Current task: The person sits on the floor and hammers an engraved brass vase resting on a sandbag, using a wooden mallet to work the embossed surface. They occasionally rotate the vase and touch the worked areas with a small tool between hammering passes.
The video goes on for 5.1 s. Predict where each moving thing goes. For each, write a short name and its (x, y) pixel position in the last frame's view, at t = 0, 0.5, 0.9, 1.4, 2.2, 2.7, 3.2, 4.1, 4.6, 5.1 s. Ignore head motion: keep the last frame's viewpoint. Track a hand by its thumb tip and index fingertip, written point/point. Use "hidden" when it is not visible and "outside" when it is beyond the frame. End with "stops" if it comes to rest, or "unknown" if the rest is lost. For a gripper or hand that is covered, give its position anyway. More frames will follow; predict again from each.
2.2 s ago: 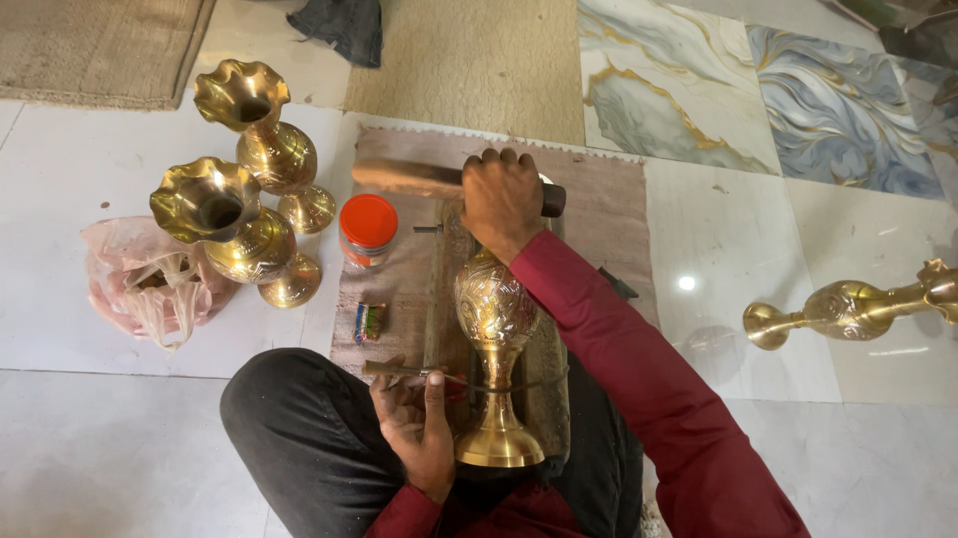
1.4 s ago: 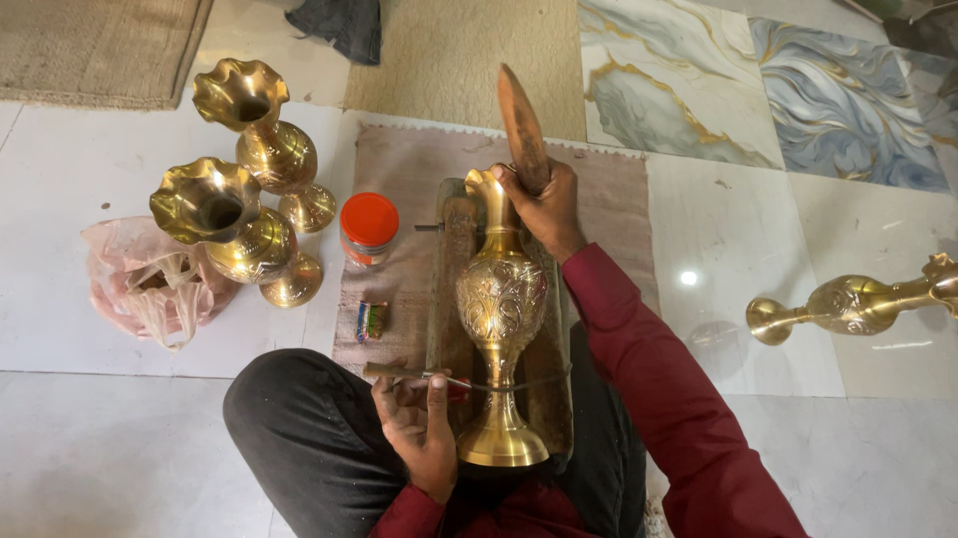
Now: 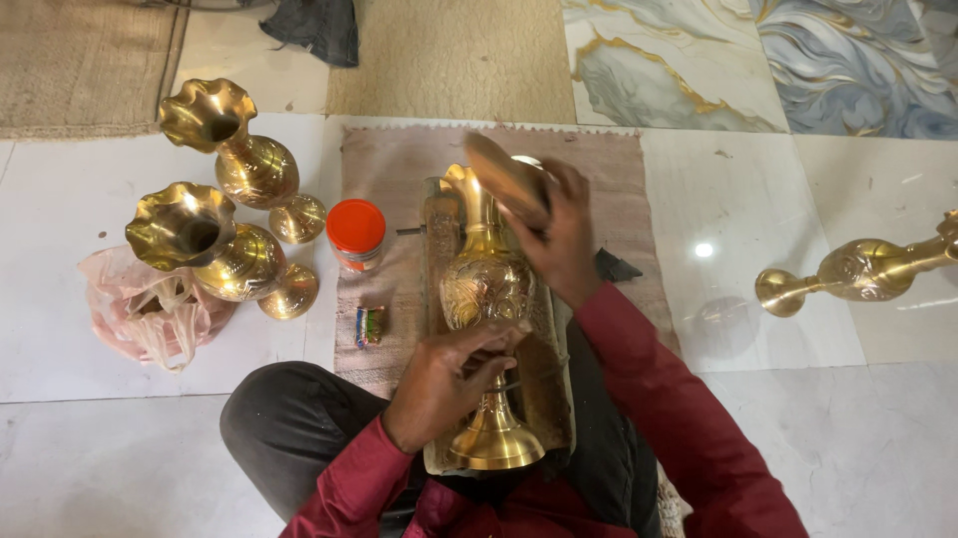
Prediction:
wooden mallet stick: (513, 187) (660, 281) (660, 294) (624, 324) (655, 312) (677, 300) (685, 289) (666, 300) (678, 286) (659, 288)
small engraving chisel: (497, 338) (521, 336) (518, 334) (521, 339) (528, 337) (526, 339) (525, 335) (510, 338) (507, 335) (496, 339)
right hand: (501, 212)/(524, 174) (663, 344)/(666, 286) (653, 345)/(658, 288) (663, 360)/(647, 307) (668, 361)/(669, 296) (672, 352)/(679, 302) (677, 347)/(690, 284) (680, 347)/(680, 280) (677, 336)/(685, 273) (670, 332)/(668, 265)

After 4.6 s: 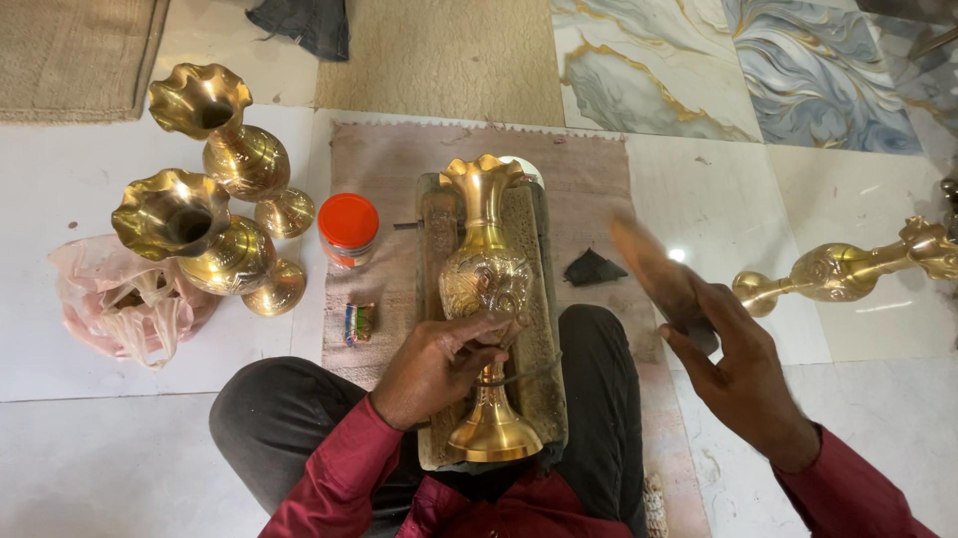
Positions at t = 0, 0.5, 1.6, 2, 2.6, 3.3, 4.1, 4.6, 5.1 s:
wooden mallet stick: (668, 284) (650, 285) (603, 294) (606, 289) (585, 297) (580, 260) (426, 177) (426, 153) (515, 130)
small engraving chisel: (501, 332) (490, 336) (478, 338) (473, 339) (463, 348) (403, 327) (396, 357) stops
left hand: (500, 358)/(513, 313) (491, 361)/(510, 317) (487, 363)/(504, 329) (483, 363)/(493, 328) (480, 364)/(485, 348) (428, 341)/(411, 328) (426, 365)/(388, 347) stops
right hand: (666, 332)/(675, 271) (660, 329)/(660, 263) (669, 305)/(623, 263) (667, 302)/(615, 259) (652, 305)/(603, 266) (618, 302)/(612, 239) (456, 189)/(458, 177) (447, 180)/(463, 168) (479, 164)/(487, 168)

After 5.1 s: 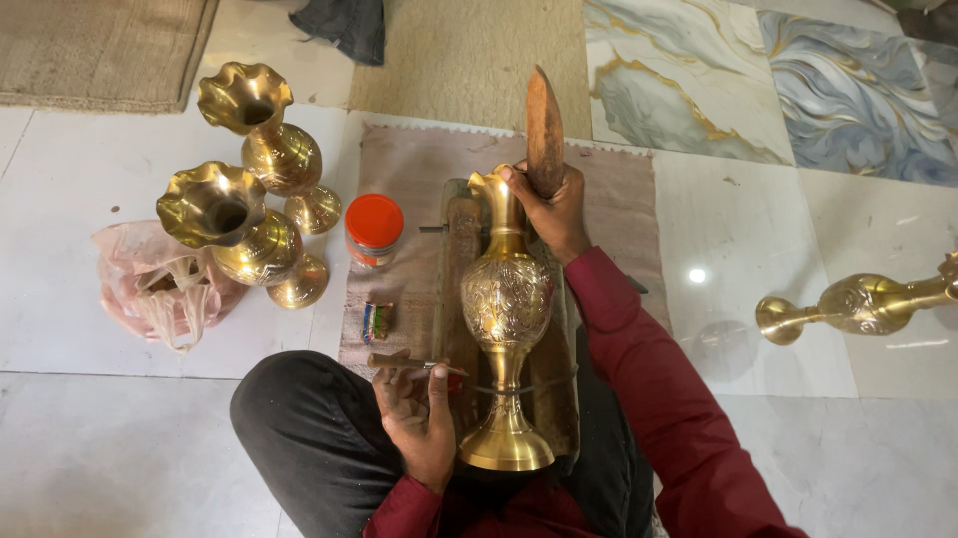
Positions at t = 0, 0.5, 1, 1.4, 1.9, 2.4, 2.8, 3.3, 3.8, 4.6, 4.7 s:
wooden mallet stick: (543, 140) (569, 234) (587, 323) (583, 319) (590, 340) (602, 335) (625, 338) (666, 351) (635, 353) (650, 330) (609, 341)
small engraving chisel: (410, 362) (471, 348) (472, 353) (469, 350) (476, 348) (483, 346) (488, 344) (513, 348) (529, 350) (521, 349) (514, 350)
left hand: (440, 372)/(406, 353) (491, 364)/(480, 346) (485, 366)/(475, 339) (482, 365)/(472, 341) (483, 367)/(475, 344) (490, 363)/(492, 338) (500, 363)/(502, 330) (502, 369)/(518, 335) (513, 369)/(533, 341) (505, 367)/(521, 338) (500, 364)/(509, 339)
right hand: (506, 173)/(513, 177) (562, 276)/(582, 245) (646, 370)/(636, 313) (657, 372)/(643, 310) (655, 368)/(597, 328) (660, 363)/(635, 314) (685, 372)/(660, 324) (678, 393)/(705, 337) (681, 404)/(669, 354) (669, 375)/(672, 322) (676, 371)/(652, 324)

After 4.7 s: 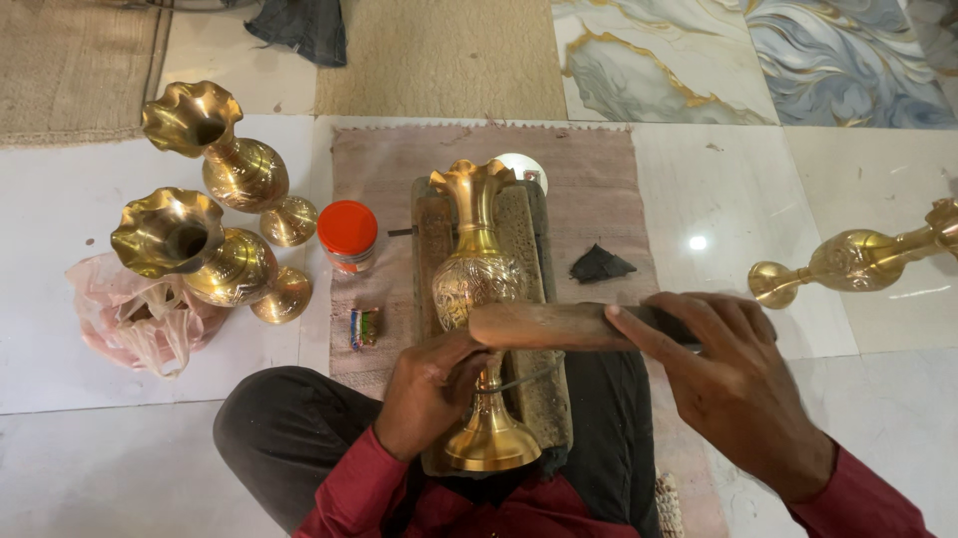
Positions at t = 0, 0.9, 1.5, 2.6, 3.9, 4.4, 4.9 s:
wooden mallet stick: (591, 327) (525, 314) (583, 294) (519, 294) (609, 313) (566, 323) (508, 281)
small engraving chisel: (499, 345) (443, 357) (439, 344) (440, 352) (485, 345) (471, 341) (458, 338)
left hand: (487, 360)/(492, 334) (479, 361)/(464, 345) (462, 358)/(446, 336) (468, 357)/(454, 343) (478, 361)/(490, 338) (471, 366)/(480, 346) (477, 352)/(470, 346)
right hand: (662, 351)/(631, 306) (627, 338)/(547, 297) (640, 325)/(576, 280) (540, 337)/(477, 297) (673, 341)/(620, 303) (632, 337)/(591, 303) (601, 296)/(522, 271)

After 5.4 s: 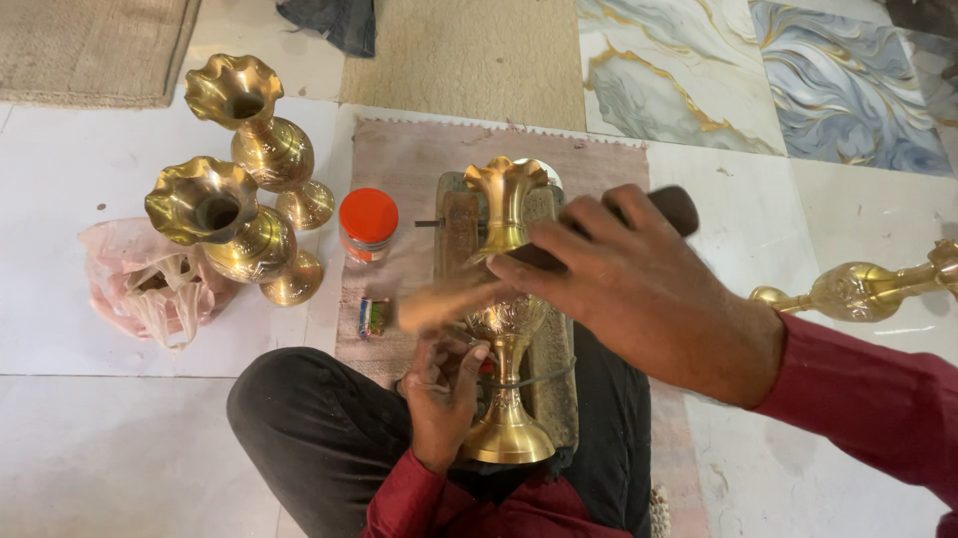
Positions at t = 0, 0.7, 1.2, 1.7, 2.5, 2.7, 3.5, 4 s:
wooden mallet stick: (536, 262) (556, 284) (604, 333) (639, 344) (684, 368) (640, 360) (651, 367) (644, 365)
small engraving chisel: (452, 344) (446, 347) (518, 348) (522, 351) (529, 355) (523, 352) (536, 350) (539, 356)
left hand: (482, 351)/(469, 339) (482, 355)/(464, 350) (502, 356)/(527, 335) (500, 363)/(532, 342) (500, 363)/(534, 340) (491, 359)/(536, 339) (513, 365)/(543, 334) (510, 361)/(548, 345)
right hand: (571, 285)/(491, 254) (564, 323)/(511, 279) (645, 372)/(630, 323) (674, 381)/(660, 335) (688, 397)/(708, 351) (688, 407)/(676, 354) (671, 400)/(681, 354) (670, 408)/(675, 362)

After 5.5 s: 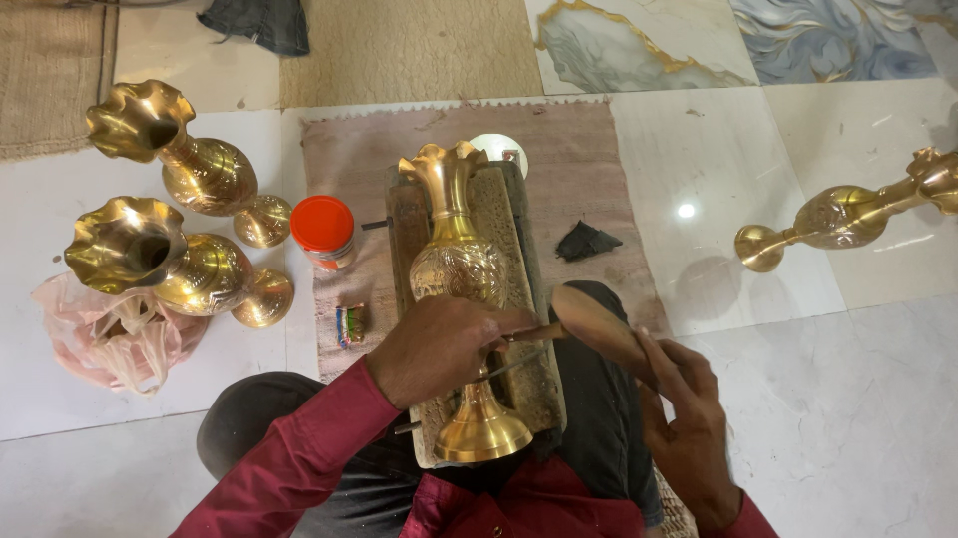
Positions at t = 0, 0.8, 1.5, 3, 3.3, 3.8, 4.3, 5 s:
wooden mallet stick: (615, 339) (650, 323) (632, 351) (616, 294) (625, 286) (629, 296) (634, 294) (652, 284)
small engraving chisel: (530, 333) (533, 322) (544, 332) (496, 329) (493, 329) (505, 322) stops
left hand: (494, 347)/(541, 321) (504, 347)/(534, 314) (497, 341)/(541, 321) (487, 351)/(504, 315) (491, 350)/(506, 313) (493, 349)/(506, 306) (500, 349)/(514, 309) (495, 352)/(516, 311)
right hand: (648, 387)/(660, 345) (634, 376)/(657, 326) (635, 392)/(651, 343) (624, 341)/(628, 278) (628, 337)/(625, 278) (649, 333)/(641, 282) (651, 340)/(641, 287) (655, 337)/(650, 287)

